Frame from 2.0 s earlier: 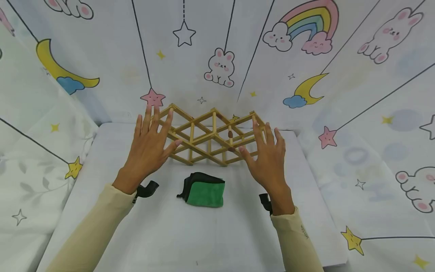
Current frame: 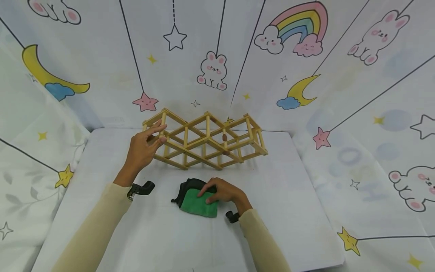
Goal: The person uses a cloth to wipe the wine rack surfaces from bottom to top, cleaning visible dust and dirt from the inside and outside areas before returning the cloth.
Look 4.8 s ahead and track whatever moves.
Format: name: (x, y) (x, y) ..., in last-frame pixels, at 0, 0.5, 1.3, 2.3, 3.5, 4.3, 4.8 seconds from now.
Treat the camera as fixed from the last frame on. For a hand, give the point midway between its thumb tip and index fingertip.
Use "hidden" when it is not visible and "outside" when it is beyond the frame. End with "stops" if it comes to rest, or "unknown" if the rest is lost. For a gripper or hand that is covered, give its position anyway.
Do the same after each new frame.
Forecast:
green and black cloth: (198, 198) (197, 203) (229, 167) (263, 153) (270, 166) (241, 160) (241, 157)
right hand: (204, 201) (196, 205) (230, 166) (264, 151) (273, 161) (243, 156) (244, 153)

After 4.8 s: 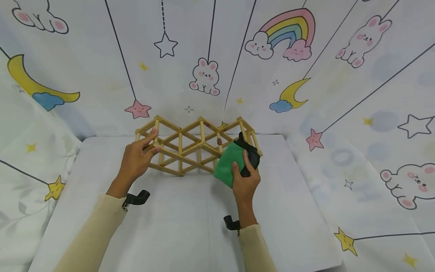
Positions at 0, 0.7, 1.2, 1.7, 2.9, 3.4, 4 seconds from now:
green and black cloth: (235, 162) (224, 170) (214, 160) (213, 162) (215, 163) (193, 168) (192, 166)
right hand: (238, 157) (225, 161) (213, 156) (212, 160) (215, 158) (193, 162) (193, 160)

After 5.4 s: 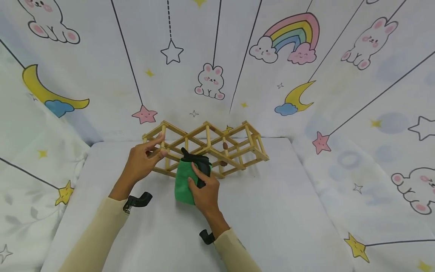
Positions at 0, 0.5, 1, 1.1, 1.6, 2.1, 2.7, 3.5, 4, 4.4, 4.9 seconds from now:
green and black cloth: (191, 178) (177, 171) (186, 178) (182, 176) (190, 175) (182, 176) (184, 176) (157, 175) (155, 176) (158, 173) (162, 171)
left hand: (165, 143) (164, 133) (169, 133) stops
right hand: (190, 171) (174, 166) (182, 171) (179, 170) (186, 169) (180, 172) (181, 170) (153, 168) (150, 170) (152, 169) (157, 166)

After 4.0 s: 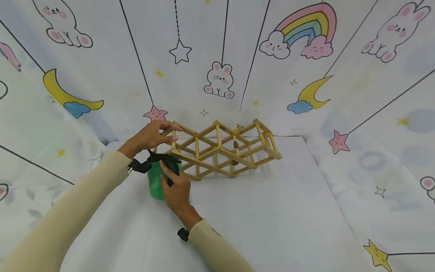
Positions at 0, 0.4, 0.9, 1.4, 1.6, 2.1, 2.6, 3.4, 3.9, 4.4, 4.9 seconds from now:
green and black cloth: (164, 175) (167, 172) (171, 170) (157, 178) (173, 187) (165, 182) (163, 182) (175, 187) (189, 183) (183, 188) (183, 188)
right hand: (160, 169) (162, 168) (166, 165) (156, 177) (169, 181) (164, 180) (160, 180) (172, 180) (187, 176) (183, 177) (181, 179)

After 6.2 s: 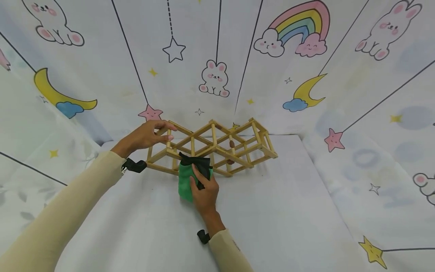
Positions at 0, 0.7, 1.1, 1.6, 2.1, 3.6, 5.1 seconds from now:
green and black cloth: (194, 178) (197, 179) (214, 186) (222, 186) (220, 187) (226, 179) (270, 171)
right hand: (194, 172) (195, 173) (215, 178) (226, 177) (222, 175) (227, 172) (277, 163)

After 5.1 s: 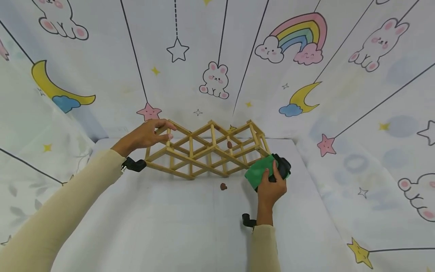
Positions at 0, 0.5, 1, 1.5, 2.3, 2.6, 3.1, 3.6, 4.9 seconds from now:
green and black cloth: (266, 172) (259, 175) (249, 182) (260, 164) (268, 173) (256, 179) (250, 177) (233, 177) (233, 183)
right hand: (273, 165) (263, 169) (254, 173) (264, 158) (272, 165) (261, 172) (258, 170) (237, 171) (238, 173)

